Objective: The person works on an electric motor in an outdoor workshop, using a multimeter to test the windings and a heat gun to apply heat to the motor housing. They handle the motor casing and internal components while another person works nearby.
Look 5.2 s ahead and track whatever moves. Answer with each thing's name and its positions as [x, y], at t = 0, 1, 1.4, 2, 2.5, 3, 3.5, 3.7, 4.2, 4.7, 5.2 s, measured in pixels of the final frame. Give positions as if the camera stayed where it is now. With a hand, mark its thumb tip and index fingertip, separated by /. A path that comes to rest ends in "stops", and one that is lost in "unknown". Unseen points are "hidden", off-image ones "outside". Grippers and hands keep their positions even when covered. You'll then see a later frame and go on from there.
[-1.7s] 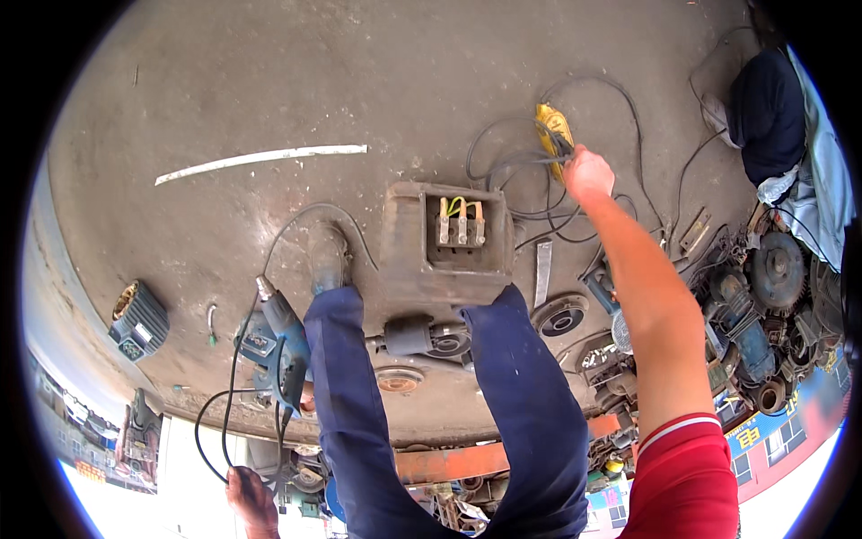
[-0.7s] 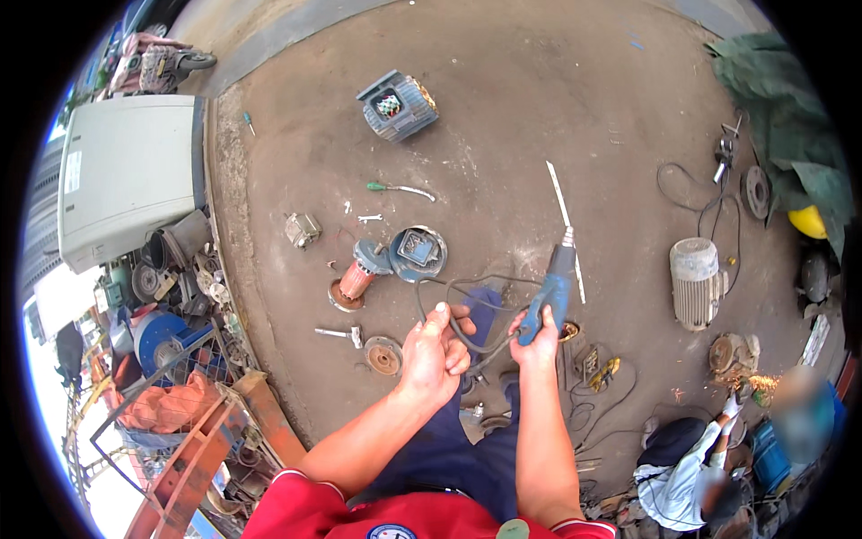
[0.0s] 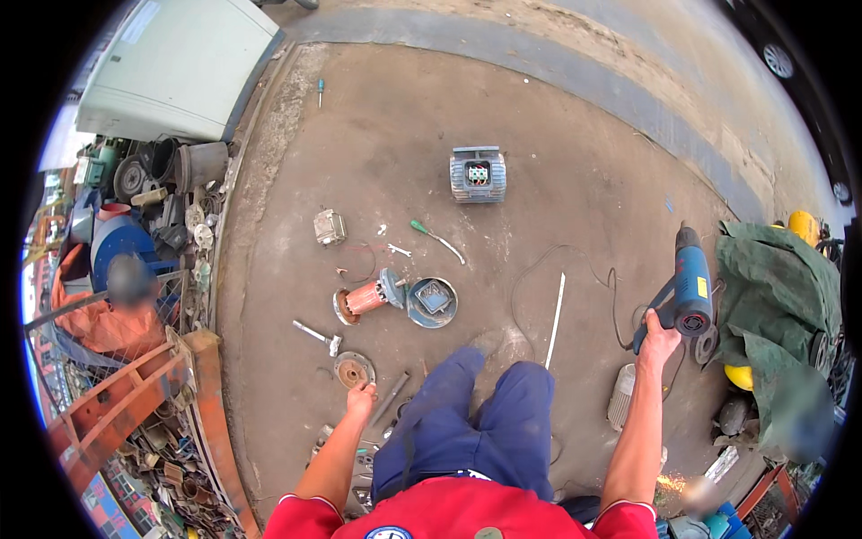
blue heat gun: [690, 286] [497, 164] [450, 111] [424, 133] [413, 153] [437, 189] [445, 181] [439, 174] [449, 189] [443, 211] [428, 202]
left hand: [373, 384]/[374, 385] [452, 139]/[448, 160] [463, 100]/[458, 110] [430, 131]/[429, 136] [418, 152]/[413, 156] [408, 152]/[399, 159] [370, 131]/[376, 130] [359, 126]/[366, 124] [361, 131]/[370, 129] [371, 135]/[381, 135] [364, 130]/[373, 130]
right hand: [651, 311]/[658, 308] [509, 199]/[524, 184] [438, 152]/[470, 143] [396, 176]/[426, 167] [385, 186]/[406, 181] [419, 182]/[427, 191] [426, 171]/[433, 180] [422, 167]/[430, 173] [434, 176]/[440, 189] [428, 196]/[428, 200] [417, 190]/[420, 198]

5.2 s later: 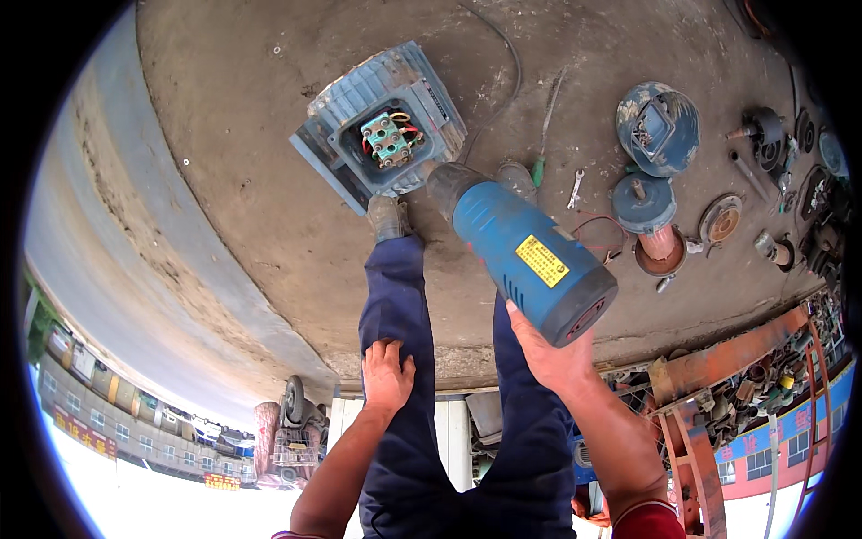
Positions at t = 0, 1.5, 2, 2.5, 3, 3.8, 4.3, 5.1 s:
blue heat gun: [525, 256] [495, 281] [470, 289] [510, 247] [507, 262] [505, 264] [493, 259] [547, 228]
left hand: [409, 359]/[400, 342] [389, 351]/[378, 333] [363, 348]/[356, 332] [530, 423]/[536, 415] [504, 441]/[506, 433] [502, 438]/[509, 435] [504, 432]/[523, 427] [451, 336]/[459, 329]
right hand: [513, 313]/[522, 278] [483, 339]/[492, 315] [468, 332]/[478, 310] [487, 295]/[502, 268] [496, 307]/[518, 281] [499, 303]/[523, 277] [481, 291]/[507, 258] [536, 289]/[560, 266]

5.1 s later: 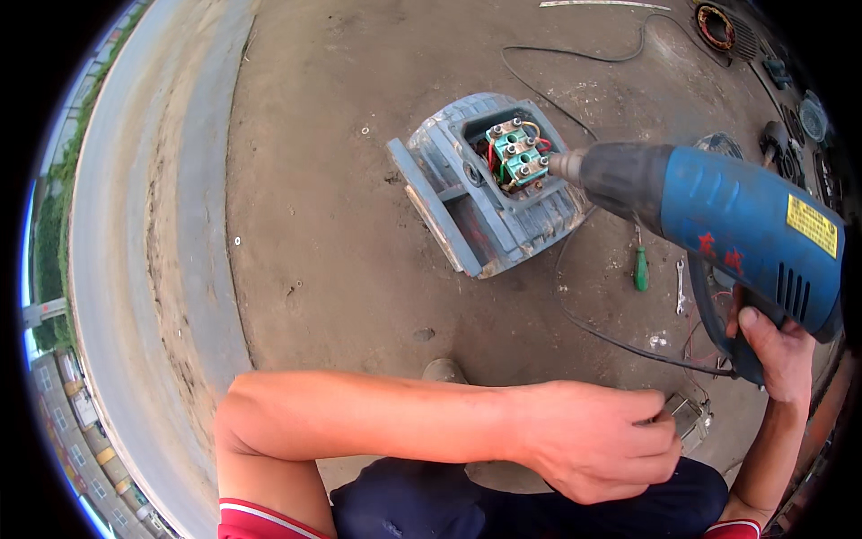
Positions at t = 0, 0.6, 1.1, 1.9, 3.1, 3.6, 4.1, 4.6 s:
blue heat gun: [721, 222] [732, 248] [725, 245] [733, 243] [736, 247] [696, 214] [722, 193] [717, 217]
left hand: [624, 469]/[638, 451] [574, 367]/[584, 357] [542, 363]/[564, 362] [553, 402]/[577, 408] [485, 271]/[499, 247] [484, 263]/[493, 255] [487, 265]/[498, 247] [488, 264]/[499, 249]
right hand: [741, 312]/[746, 276] [754, 337]/[748, 301] [719, 321]/[727, 285] [729, 317]/[736, 249] [729, 322]/[739, 259] [696, 311]/[697, 249] [732, 278]/[735, 234] [731, 310]/[735, 253]

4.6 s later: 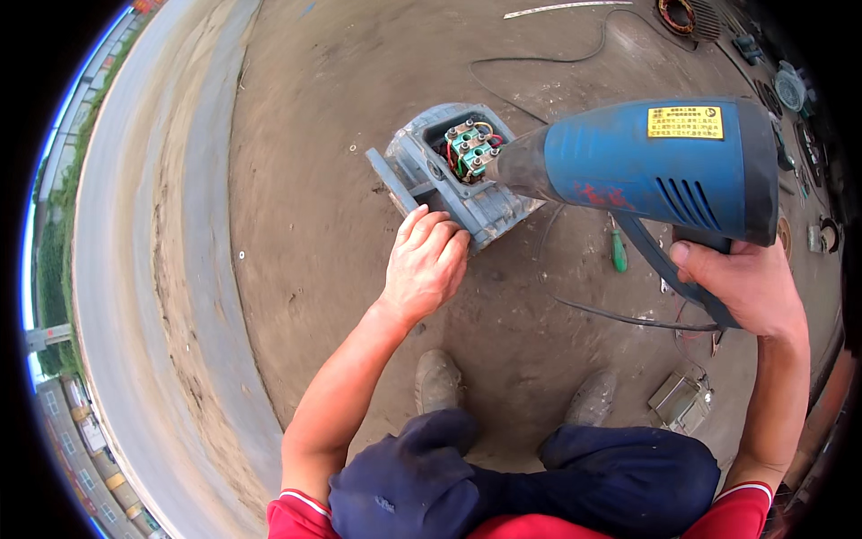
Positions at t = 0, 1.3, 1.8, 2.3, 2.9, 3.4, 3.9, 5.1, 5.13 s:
blue heat gun: [646, 168] [617, 146] [622, 116] [602, 112] [607, 108] [581, 92] [606, 146] [662, 167] [663, 165]
right hand: [677, 249]/[674, 199] [655, 224]/[655, 180] [656, 194]/[659, 154] [640, 190]/[640, 147] [643, 184]/[643, 142] [616, 170]/[610, 117] [649, 240]/[647, 169] [670, 233]/[660, 188] [670, 232]/[660, 188]

